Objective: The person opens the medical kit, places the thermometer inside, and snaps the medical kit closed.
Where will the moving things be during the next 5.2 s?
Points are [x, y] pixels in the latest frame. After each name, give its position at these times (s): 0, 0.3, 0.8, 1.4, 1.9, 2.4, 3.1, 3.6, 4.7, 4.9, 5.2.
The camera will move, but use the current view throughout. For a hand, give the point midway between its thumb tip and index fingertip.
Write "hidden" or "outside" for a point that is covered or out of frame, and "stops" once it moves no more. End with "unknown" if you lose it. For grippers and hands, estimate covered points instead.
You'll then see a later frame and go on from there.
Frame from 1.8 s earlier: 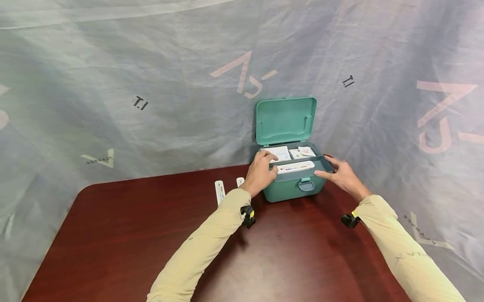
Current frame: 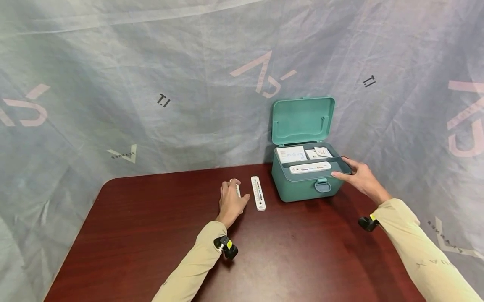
white thermometer case: [237, 191] [236, 192] [236, 193] [237, 192] [235, 189] [238, 186] [247, 179] [253, 175] [267, 173] [271, 173] [276, 173]
left hand: [245, 189] [242, 192] [242, 200] [235, 205] [232, 200] [234, 197] [240, 189] [245, 185] [258, 181] [262, 180] [266, 179]

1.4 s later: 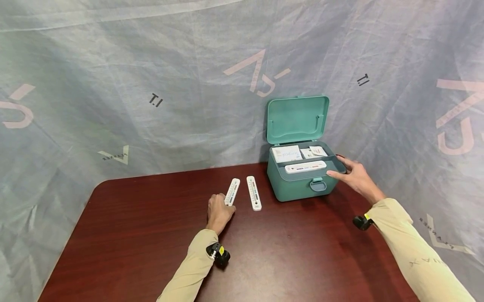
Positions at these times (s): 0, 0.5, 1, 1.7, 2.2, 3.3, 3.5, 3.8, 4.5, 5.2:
white thermometer case: [232, 192] [230, 190] [233, 187] [242, 179] [248, 175] [262, 173] [266, 173] [271, 174] [281, 171] [290, 168]
left hand: [230, 206] [227, 200] [229, 197] [235, 190] [240, 185] [253, 181] [257, 181] [261, 179] [271, 175] [279, 172]

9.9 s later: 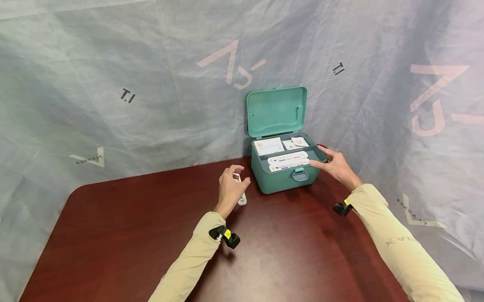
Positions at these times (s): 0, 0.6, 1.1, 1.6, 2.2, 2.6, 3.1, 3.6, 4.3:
white thermometer case: [240, 190] [239, 187] [239, 187] [239, 186] [239, 185] [240, 184] [237, 182] [238, 181] [236, 177]
left hand: [247, 174] [243, 183] [243, 187] [243, 191] [239, 198] [237, 195] [234, 193] [232, 192] [230, 187]

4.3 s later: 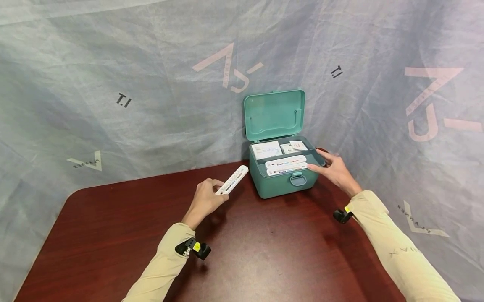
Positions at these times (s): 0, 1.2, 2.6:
white thermometer case: [231, 181] [246, 169] [276, 158]
left hand: [226, 192] [237, 178] [265, 162]

